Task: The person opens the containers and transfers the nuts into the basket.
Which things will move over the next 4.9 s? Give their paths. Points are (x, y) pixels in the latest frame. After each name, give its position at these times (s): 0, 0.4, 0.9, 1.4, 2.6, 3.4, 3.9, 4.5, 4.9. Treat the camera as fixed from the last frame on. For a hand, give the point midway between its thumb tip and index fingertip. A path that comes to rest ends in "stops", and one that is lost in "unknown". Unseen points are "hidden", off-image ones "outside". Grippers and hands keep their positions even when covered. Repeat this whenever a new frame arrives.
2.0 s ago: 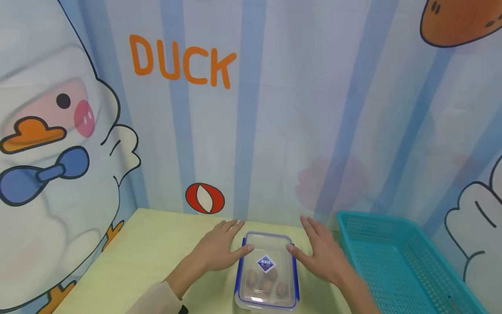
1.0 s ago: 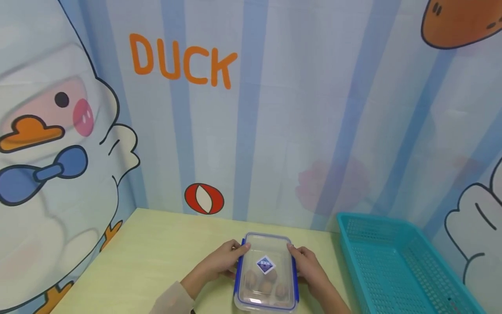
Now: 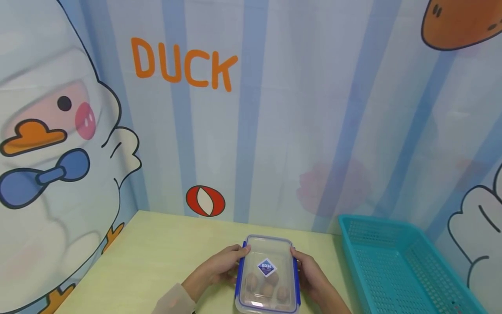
left hand: (250, 244) (250, 244) (250, 244) (250, 244) (241, 240) (247, 255) stops
right hand: (284, 244) (285, 243) (288, 247) (289, 244) (287, 246) (287, 258) (286, 259) stops

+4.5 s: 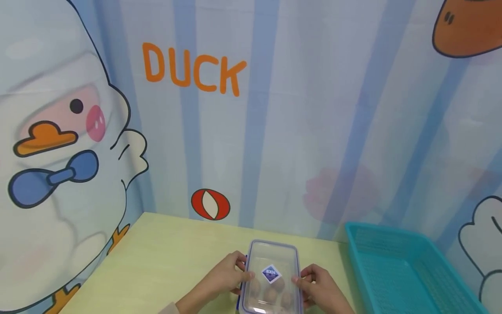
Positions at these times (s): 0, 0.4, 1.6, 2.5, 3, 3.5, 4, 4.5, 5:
clear plastic lid with blue seal: (272, 277) (272, 278) (249, 247) (216, 218) (203, 229) (188, 246) (179, 263) (180, 274) (182, 278)
left hand: (250, 260) (250, 259) (229, 229) (193, 196) (182, 204) (172, 230) (164, 245) (167, 254) (168, 258)
right hand: (292, 268) (292, 268) (272, 239) (245, 220) (234, 228) (219, 243) (208, 258) (209, 269) (211, 268)

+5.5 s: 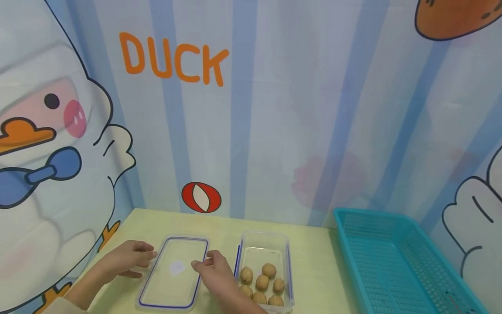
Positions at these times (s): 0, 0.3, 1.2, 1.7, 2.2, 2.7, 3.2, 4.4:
walnut: (246, 276) (246, 276) (246, 276) (246, 276) (246, 275) (247, 274) (246, 273) (303, 213)
left hand: (163, 244) (181, 240) (239, 228) (245, 233) stops
right hand: (203, 249) (208, 246) (247, 242) (246, 257) (245, 264) (245, 266) (245, 265) (298, 210)

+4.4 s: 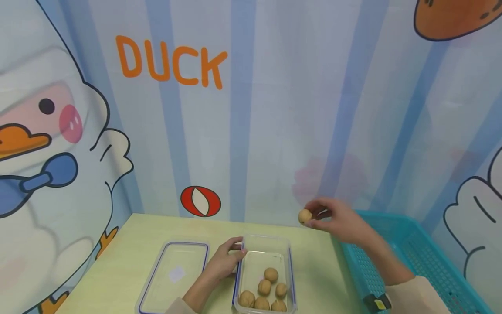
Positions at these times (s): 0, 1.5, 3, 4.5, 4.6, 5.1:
walnut: (305, 216) (356, 244) hidden (355, 258) stops
walnut: (271, 275) (271, 275) (271, 275) (270, 269) (270, 266) (297, 233)
right hand: (299, 213) (345, 239) (272, 250) (268, 263) (268, 262) (290, 230)

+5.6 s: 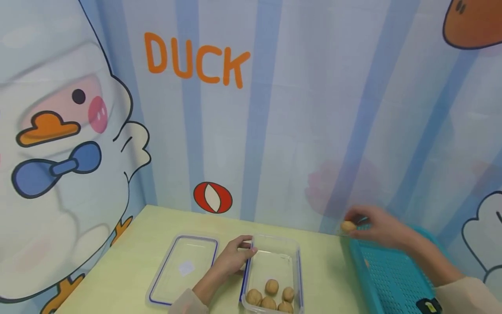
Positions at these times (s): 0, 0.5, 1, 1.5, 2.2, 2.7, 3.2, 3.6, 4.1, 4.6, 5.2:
walnut: (348, 227) (369, 233) (366, 242) (368, 250) stops
walnut: (271, 287) (271, 287) (271, 287) (271, 287) (271, 287) (271, 287) (271, 286) (271, 286) (273, 276) (304, 244) (353, 234)
right hand: (337, 224) (355, 228) (353, 237) (349, 222) (288, 238) (269, 266) (266, 275) (266, 278) (266, 268) (295, 238) (337, 228)

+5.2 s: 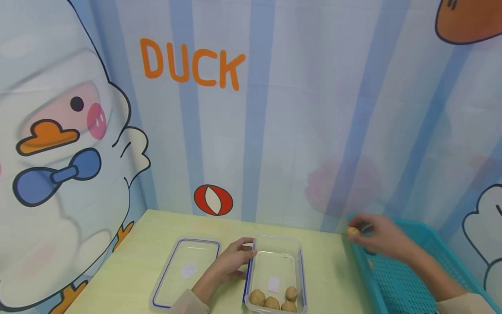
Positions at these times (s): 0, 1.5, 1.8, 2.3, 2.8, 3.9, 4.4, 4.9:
walnut: (354, 232) (368, 247) stops
right hand: (339, 226) (353, 237) (351, 225) (311, 222) (270, 248) (253, 286) stops

